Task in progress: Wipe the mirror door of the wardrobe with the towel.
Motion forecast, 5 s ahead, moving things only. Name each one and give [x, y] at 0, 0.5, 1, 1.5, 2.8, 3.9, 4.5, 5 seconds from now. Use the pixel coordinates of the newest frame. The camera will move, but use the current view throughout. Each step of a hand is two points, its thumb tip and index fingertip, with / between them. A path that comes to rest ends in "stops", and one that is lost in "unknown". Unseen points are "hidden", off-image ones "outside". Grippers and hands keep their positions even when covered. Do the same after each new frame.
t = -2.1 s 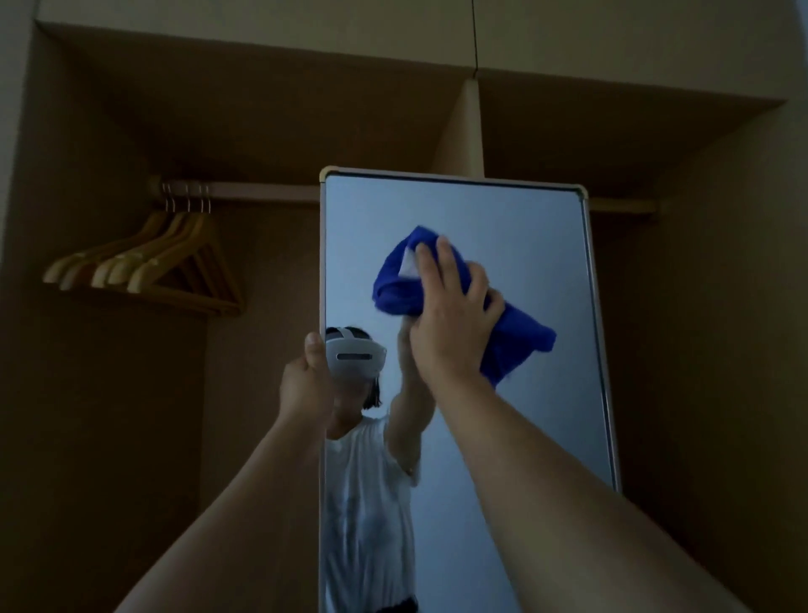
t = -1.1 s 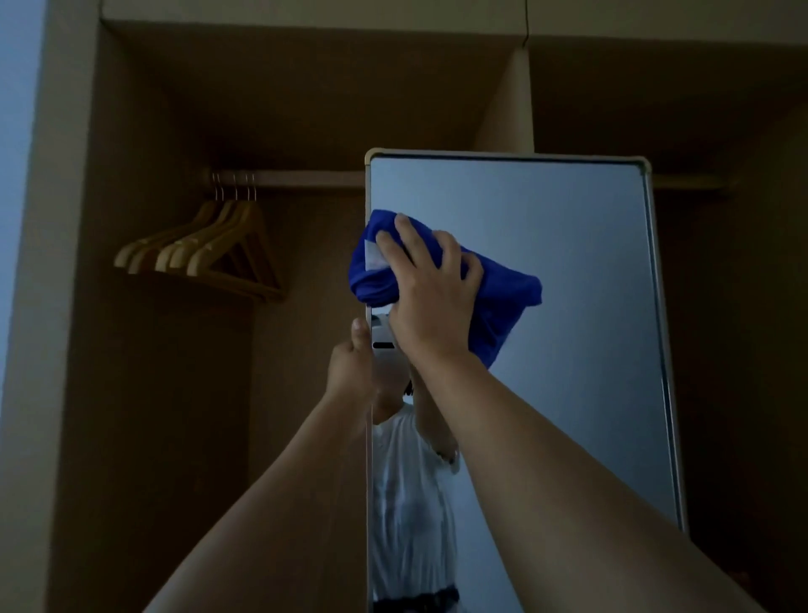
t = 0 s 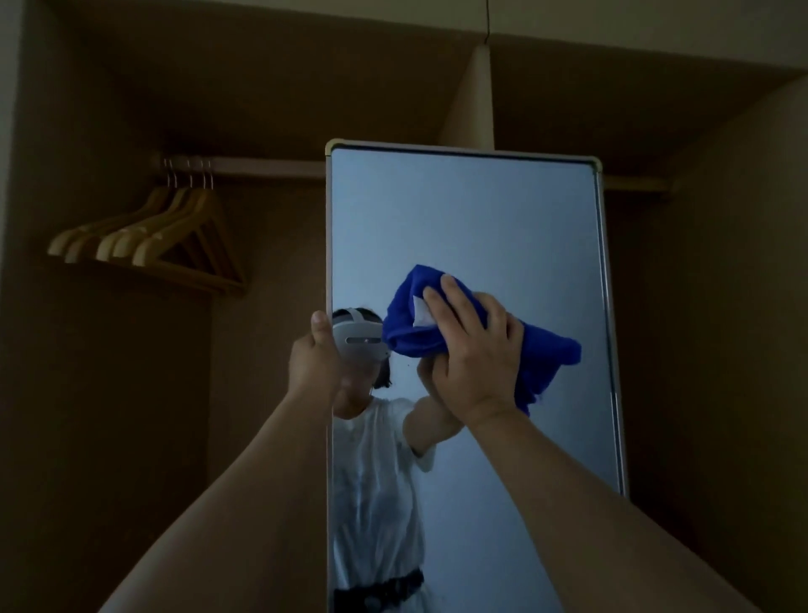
blue towel: [473, 332] [508, 295] [562, 256] [584, 326] [456, 361] [399, 360] [429, 457] [484, 362]
left hand: [311, 307]/[341, 346] [312, 309]/[343, 352] [311, 310]/[340, 354] [310, 308]/[336, 352] [315, 381]/[340, 421] [315, 402]/[343, 425] [315, 386]/[346, 425] [316, 389]/[342, 429]
right hand: [442, 343]/[435, 291] [481, 292]/[491, 232] [552, 242]/[573, 185] [569, 311]/[601, 256] [424, 371]/[417, 319] [369, 384]/[352, 321] [399, 478]/[369, 432] [460, 377]/[441, 322]

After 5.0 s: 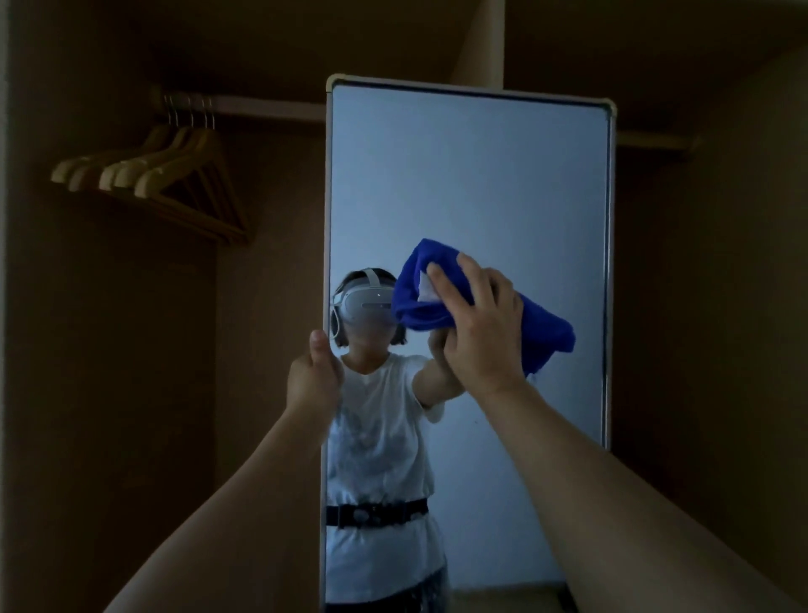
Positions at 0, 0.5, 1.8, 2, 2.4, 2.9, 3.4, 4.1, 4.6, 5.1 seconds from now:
blue towel: [477, 306] [527, 294] [572, 390] [574, 414] [550, 390] [515, 343] [471, 488] [413, 452] [407, 534] [423, 479]
left hand: [313, 326]/[337, 364] [311, 327]/[337, 369] [310, 327]/[337, 368] [310, 327]/[337, 367] [311, 327]/[336, 367] [314, 344]/[340, 386] [311, 378]/[332, 423] [316, 391]/[348, 435] [311, 389]/[321, 430] [310, 390]/[332, 432]
right hand: [453, 320]/[437, 266] [509, 302]/[498, 252] [556, 383]/[595, 333] [554, 409]/[590, 358] [526, 396]/[553, 345] [499, 349]/[498, 299] [452, 520]/[428, 461] [385, 467]/[358, 420] [381, 567]/[341, 524] [400, 508]/[358, 473]

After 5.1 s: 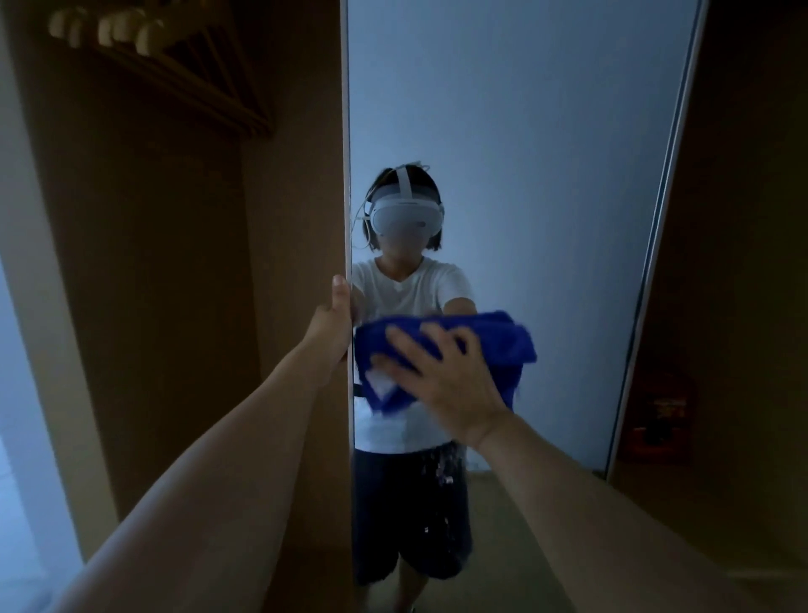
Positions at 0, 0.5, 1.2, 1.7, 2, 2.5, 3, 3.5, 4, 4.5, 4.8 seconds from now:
blue towel: [444, 359] [429, 408] [446, 323] [450, 338] [439, 364] [505, 290] [479, 397] [454, 345] [465, 274] [473, 142] [466, 29]
left hand: [335, 273]/[359, 317] [335, 273]/[348, 309] [336, 274]/[360, 315] [337, 273]/[362, 314] [339, 274]/[364, 314] [338, 277]/[359, 320] [332, 283]/[351, 317] [392, 259]/[461, 293] [432, 203]/[484, 208] [325, 155]/[348, 154] [329, 134]/[364, 177]
right hand: [421, 383]/[382, 351] [398, 438]/[368, 407] [422, 346]/[384, 309] [426, 365]/[390, 328] [414, 393]/[380, 350] [502, 301]/[455, 267] [467, 422]/[438, 361] [436, 301]/[425, 279] [410, 248]/[484, 166] [466, 108]/[506, 10] outside

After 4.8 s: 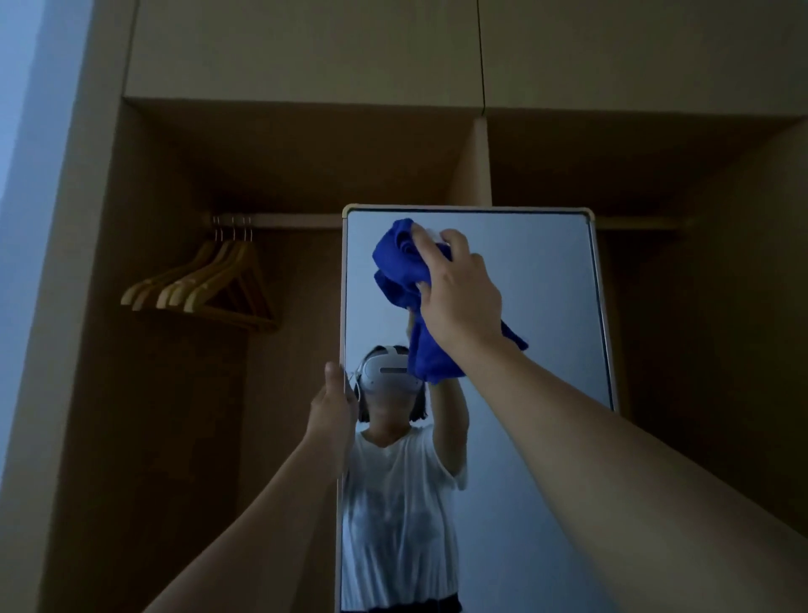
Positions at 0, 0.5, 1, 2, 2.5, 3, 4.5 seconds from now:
blue towel: [432, 301] [400, 369] [399, 316] [437, 263] [529, 266] [577, 285] [514, 329]
left hand: [328, 362]/[357, 392] [328, 372]/[357, 391] [331, 375]/[349, 397] [332, 374]/[355, 411] [328, 377]/[354, 411] [326, 374]/[354, 412] [328, 402]/[353, 448]
right hand: [421, 279]/[417, 223] [383, 378]/[371, 317] [383, 312]/[373, 253] [422, 250]/[430, 194] [519, 245]/[544, 197] [570, 265]/[606, 220] [493, 319]/[515, 267]

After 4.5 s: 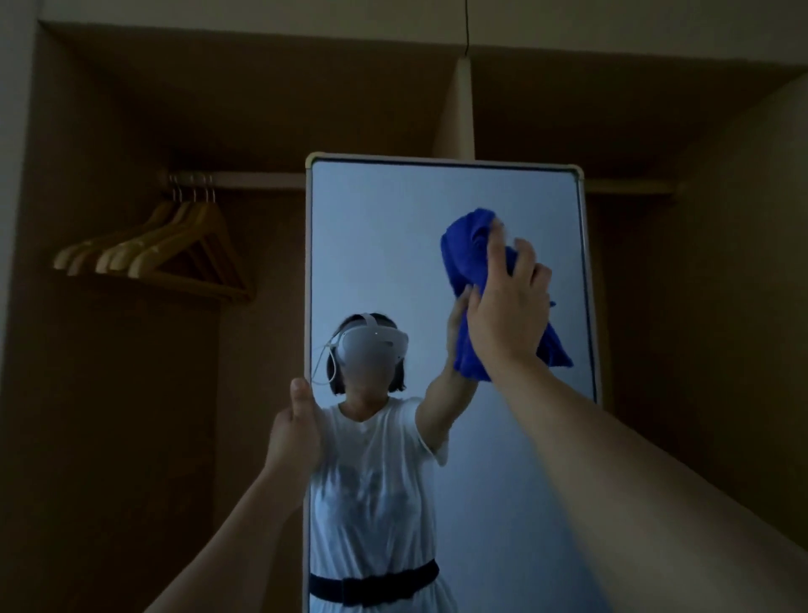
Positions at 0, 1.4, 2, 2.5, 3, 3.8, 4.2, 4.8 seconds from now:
blue towel: [495, 296] [490, 408] [512, 545] [585, 475] [584, 576] outside outside outside
left hand: [294, 375]/[323, 423] [295, 462]/[323, 497] [292, 462]/[314, 487] [291, 463]/[302, 485] [293, 469]/[307, 491] outside outside outside
right hand: [473, 285]/[497, 227] [472, 425]/[449, 368] [500, 545]/[458, 516] [565, 468]/[588, 420] [564, 568]/[581, 521] [482, 609]/[490, 549] outside outside/[396, 592]

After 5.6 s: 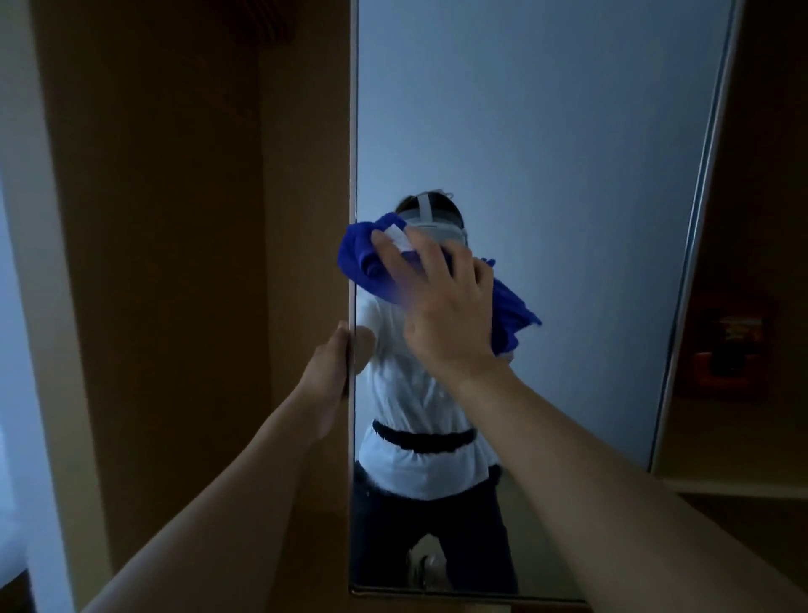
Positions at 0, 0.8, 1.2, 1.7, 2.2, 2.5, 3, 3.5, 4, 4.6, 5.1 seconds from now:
blue towel: [432, 281] [446, 481] [515, 411] [537, 424] [626, 395] [544, 465] [553, 434] [448, 439] [420, 551] [466, 595] [436, 584]
left hand: [343, 318]/[366, 336] [344, 347]/[372, 380] [335, 359]/[367, 401] [336, 362]/[357, 382] [337, 362]/[359, 383] [335, 358]/[338, 360] [343, 463]/[364, 467] [341, 455]/[371, 478] [342, 456]/[368, 485] [337, 453]/[361, 472] [339, 448]/[355, 459]
right hand: [419, 286]/[386, 232] [427, 495]/[388, 464] [500, 408]/[480, 356] [527, 410]/[512, 353] [618, 384]/[642, 332] [528, 459]/[523, 410] [539, 427]/[553, 375] [432, 446]/[422, 394] [398, 557]/[368, 527] outside/[406, 582] [409, 606]/[379, 577]

